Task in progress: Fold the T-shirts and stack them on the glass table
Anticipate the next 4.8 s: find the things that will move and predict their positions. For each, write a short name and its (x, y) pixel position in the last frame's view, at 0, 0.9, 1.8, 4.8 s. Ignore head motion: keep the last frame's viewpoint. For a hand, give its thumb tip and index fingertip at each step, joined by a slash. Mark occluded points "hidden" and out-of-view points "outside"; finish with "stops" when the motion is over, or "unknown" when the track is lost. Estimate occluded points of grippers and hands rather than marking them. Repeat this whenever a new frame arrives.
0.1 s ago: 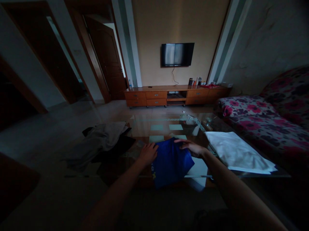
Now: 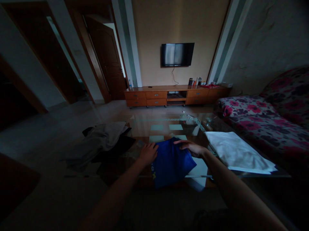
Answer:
blue T-shirt: (171, 162) hidden (232, 135) (239, 151)
left hand: (157, 152)/(159, 148) (158, 153)/(161, 141) (160, 160)/(163, 145) (161, 167)/(164, 156)

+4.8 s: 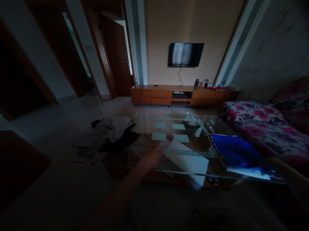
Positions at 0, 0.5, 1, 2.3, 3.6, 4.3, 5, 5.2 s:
grey T-shirt: (105, 133) (105, 133) (105, 133) (174, 159) (172, 157) (164, 152) (155, 157) (160, 156)
left hand: (162, 161)/(165, 152) (158, 160)/(159, 154) (123, 134)/(118, 127) (156, 134)/(156, 128) (164, 151)/(167, 144) (144, 128)/(149, 126) (148, 134)/(146, 133) (143, 134)/(140, 136)

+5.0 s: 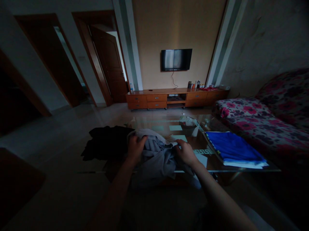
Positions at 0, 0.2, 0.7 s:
grey T-shirt: (155, 159) (160, 158) (164, 159)
left hand: (147, 136)/(145, 136) (142, 137)/(139, 140) (140, 141)/(137, 126)
right hand: (176, 145)/(173, 144) (182, 136)/(180, 139) (185, 134)/(184, 138)

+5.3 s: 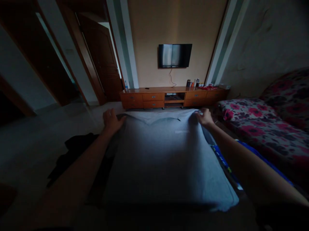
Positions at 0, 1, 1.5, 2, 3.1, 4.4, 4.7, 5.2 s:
grey T-shirt: (165, 157) (163, 170) (163, 175) (161, 174) (160, 174) (165, 176) stops
left hand: (124, 117)/(113, 111) (141, 166)/(139, 155) (138, 166)/(139, 158) (112, 156)/(107, 155) (104, 156)/(106, 148) (117, 185)/(122, 169) (114, 191)/(117, 185) (136, 170)/(135, 159)
right hand: (197, 113)/(200, 111) (188, 158)/(189, 150) (187, 162)/(190, 152) stops

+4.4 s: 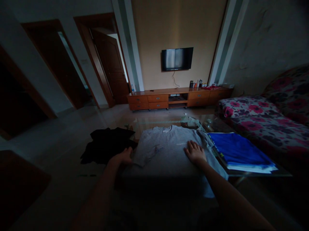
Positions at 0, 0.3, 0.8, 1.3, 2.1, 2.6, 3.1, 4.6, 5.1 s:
left hand: (131, 163)/(134, 153) (129, 167)/(131, 163) (145, 153)/(144, 146) (146, 152)/(145, 146) stops

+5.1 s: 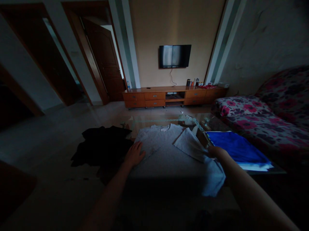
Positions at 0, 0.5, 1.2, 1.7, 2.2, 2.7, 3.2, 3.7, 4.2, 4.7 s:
grey T-shirt: (169, 158) (168, 158) (167, 158) (167, 158) (167, 158) (167, 158) (167, 158) (167, 157) (168, 153) (167, 151)
left hand: (144, 151)/(142, 143) (144, 151)/(143, 144) (144, 151)/(143, 143) (148, 144)/(147, 138) (146, 138)/(143, 132) (146, 136)/(143, 130) (144, 150)/(143, 144) (143, 157)/(142, 147) (146, 144)/(144, 137) (146, 137)/(144, 131)

